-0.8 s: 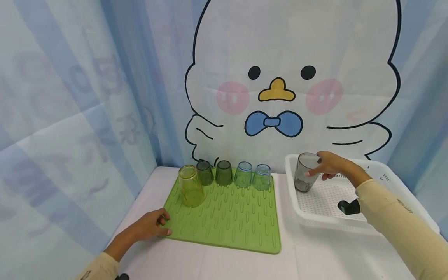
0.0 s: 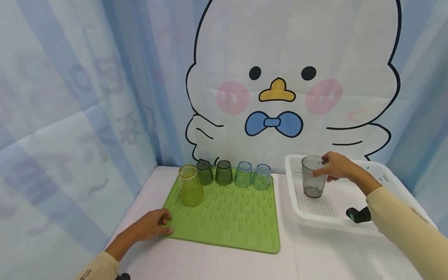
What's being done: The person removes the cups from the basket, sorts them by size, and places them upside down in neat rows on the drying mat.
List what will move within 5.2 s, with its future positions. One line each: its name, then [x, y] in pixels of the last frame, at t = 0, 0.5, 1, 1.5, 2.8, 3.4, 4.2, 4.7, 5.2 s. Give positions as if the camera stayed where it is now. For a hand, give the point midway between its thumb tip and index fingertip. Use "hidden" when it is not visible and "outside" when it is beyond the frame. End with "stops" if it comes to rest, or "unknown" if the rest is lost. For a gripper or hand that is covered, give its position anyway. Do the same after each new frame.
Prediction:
tall gray glass: [314, 176] [321, 166] [314, 187] [283, 221] [250, 235] [249, 235] [248, 227] [245, 227] [248, 224]
left hand: [175, 225] [190, 220] [218, 224] [239, 232] [250, 232] [250, 229] [247, 223] [241, 219] [237, 219]
right hand: [317, 167] [324, 157] [320, 179] [287, 217] [256, 231] [251, 231] [239, 242] [246, 240] [262, 228]

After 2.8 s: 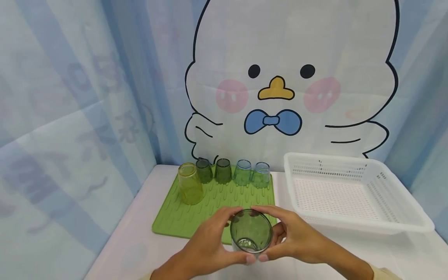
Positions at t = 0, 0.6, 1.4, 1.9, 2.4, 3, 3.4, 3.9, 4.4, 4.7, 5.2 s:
tall gray glass: [250, 232] [249, 231] [246, 224] [243, 223] [246, 221] [252, 216] [247, 217] [242, 214] [237, 204] [230, 193] [223, 183]
left hand: [250, 229] [249, 226] [246, 220] [241, 216] [237, 216] [233, 220] [233, 225] [218, 220] [190, 219] [182, 216] [179, 219]
right hand: [256, 228] [251, 228] [239, 239] [246, 237] [261, 225] [271, 208] [263, 206] [252, 201] [241, 191] [231, 181] [221, 171]

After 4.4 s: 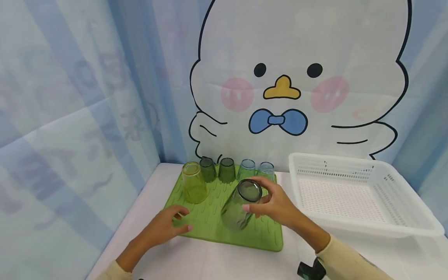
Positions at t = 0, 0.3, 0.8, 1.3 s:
tall gray glass: [242, 205] [234, 194] [227, 183] [225, 181]
left hand: [193, 218] [185, 216] [183, 218] [182, 219]
right hand: [246, 192] [235, 182] [225, 171] [223, 170]

